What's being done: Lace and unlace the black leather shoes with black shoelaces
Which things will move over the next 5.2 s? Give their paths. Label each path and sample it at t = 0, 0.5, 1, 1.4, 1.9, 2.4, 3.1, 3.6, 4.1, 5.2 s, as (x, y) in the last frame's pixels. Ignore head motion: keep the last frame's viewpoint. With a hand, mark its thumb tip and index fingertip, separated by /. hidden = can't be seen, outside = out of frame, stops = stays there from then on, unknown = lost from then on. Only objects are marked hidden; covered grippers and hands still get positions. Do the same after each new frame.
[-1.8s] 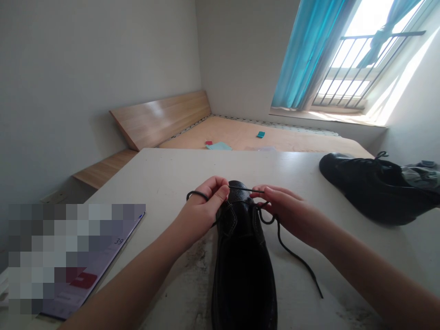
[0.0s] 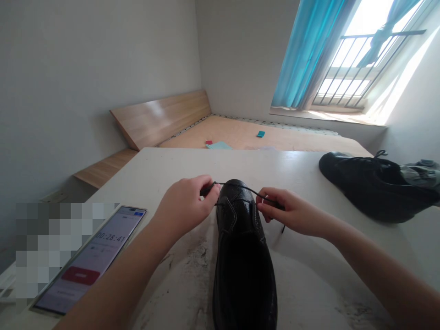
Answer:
black leather shoe: (243, 254) (243, 254) (243, 254) (244, 254) (245, 260) (245, 251) (245, 253) (240, 240) (238, 232) (224, 251)
black shoelace: (241, 186) (241, 186) (237, 181) (246, 177) (259, 195) (342, 148) (272, 223) (279, 217) stops
left hand: (218, 188)/(207, 201) (224, 183)/(210, 201) (213, 167)/(205, 189) (243, 199)/(260, 206) (254, 222)/(261, 225) (234, 209)/(248, 194) (243, 215)/(250, 207) (248, 210)/(248, 203) (227, 229)/(238, 189) (205, 238)/(225, 199)
right hand: (255, 207)/(262, 212) (254, 200)/(261, 210) (254, 210)/(246, 209) (249, 229)/(241, 210) (251, 222)/(247, 227) (347, 139)/(340, 155) (268, 235)/(262, 241) (235, 301)/(246, 301) (240, 291)/(241, 289) (239, 268)/(224, 261)

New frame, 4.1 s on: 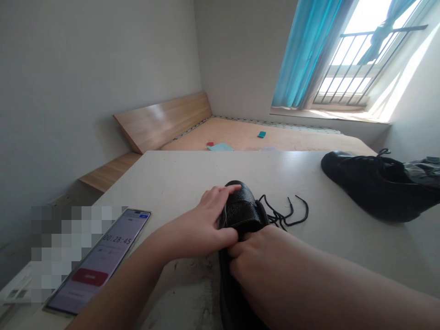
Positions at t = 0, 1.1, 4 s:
black leather shoe: (242, 233) (228, 252) (229, 260)
left hand: (230, 230)/(241, 191) (209, 239)/(228, 201) (212, 238)/(229, 202)
right hand: (245, 291)/(246, 289) (244, 269)/(229, 262) (230, 247)/(219, 226)

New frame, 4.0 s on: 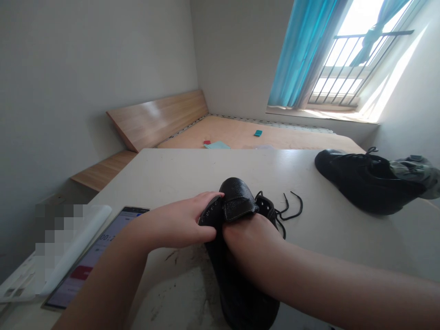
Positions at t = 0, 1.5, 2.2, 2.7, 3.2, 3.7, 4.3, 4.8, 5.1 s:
black leather shoe: (227, 254) (228, 258) (235, 255) (237, 254) (242, 263) (244, 262) (234, 272) stops
black insole: hidden hidden hidden hidden (331, 218) (314, 191) (248, 233) stops
left hand: (211, 233)/(227, 198) (210, 233)/(227, 196) (210, 234)/(229, 200) (212, 232)/(228, 199) (229, 235)/(244, 203) (241, 241)/(248, 235) (223, 189)/(218, 209) (228, 196)/(221, 206) (228, 197)/(227, 203)

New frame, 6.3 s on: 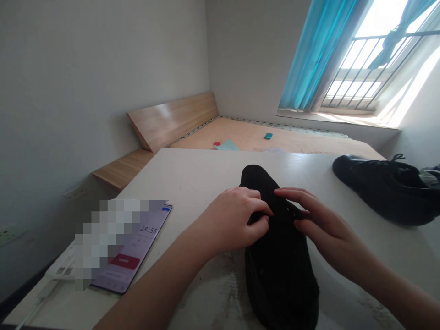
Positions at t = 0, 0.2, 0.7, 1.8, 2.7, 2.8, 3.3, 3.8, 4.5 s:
black leather shoe: (272, 261) (274, 262) (275, 263) (275, 262) (276, 264) (275, 265) (277, 269) (277, 268) (276, 265)
black shoelace: (300, 214) (300, 214) (300, 214) hidden hidden (340, 156) (276, 209) (281, 234) (282, 252)
left hand: (268, 220)/(274, 219) (267, 222)/(280, 220) (266, 223)/(280, 221) (263, 222)/(278, 219) (270, 227)/(277, 221) (270, 219)/(274, 221) (259, 202)/(264, 216) (274, 208)/(275, 204) (272, 209)/(275, 214)
right hand: (296, 216)/(277, 196) (293, 217)/(282, 194) (298, 231)/(292, 204) (284, 231)/(270, 211) unknown

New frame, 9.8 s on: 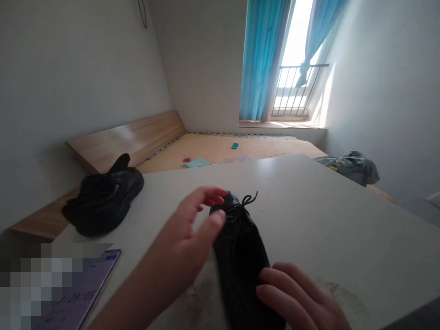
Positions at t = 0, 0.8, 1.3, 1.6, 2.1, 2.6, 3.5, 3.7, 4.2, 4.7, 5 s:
black leather shoe: (244, 261) (244, 249) (243, 249) (243, 250) (242, 249) (238, 244) (239, 247) stops
black shoelace: (237, 211) (244, 212) (243, 209) (242, 214) (241, 219) (235, 214) (238, 216) (237, 216) (235, 217) (232, 214) (231, 211)
left hand: (230, 222)/(231, 202) (235, 239)/(236, 221) (236, 241)/(237, 218) (238, 240)/(239, 219) (241, 242)/(236, 240) (180, 199)/(162, 237) (227, 222)/(232, 219) (225, 219)/(231, 223) (226, 215)/(224, 226) (195, 212)/(199, 235) (193, 191)/(197, 194)
right hand: (279, 312)/(259, 293) (262, 185)/(261, 198) (306, 169)/(314, 192) (336, 260)/(334, 277) (249, 223)/(238, 219) (260, 202)/(254, 213) (282, 183)/(266, 204) (245, 207)/(242, 212) (244, 215)/(240, 219) (243, 215)/(251, 222) (249, 208)/(249, 212)

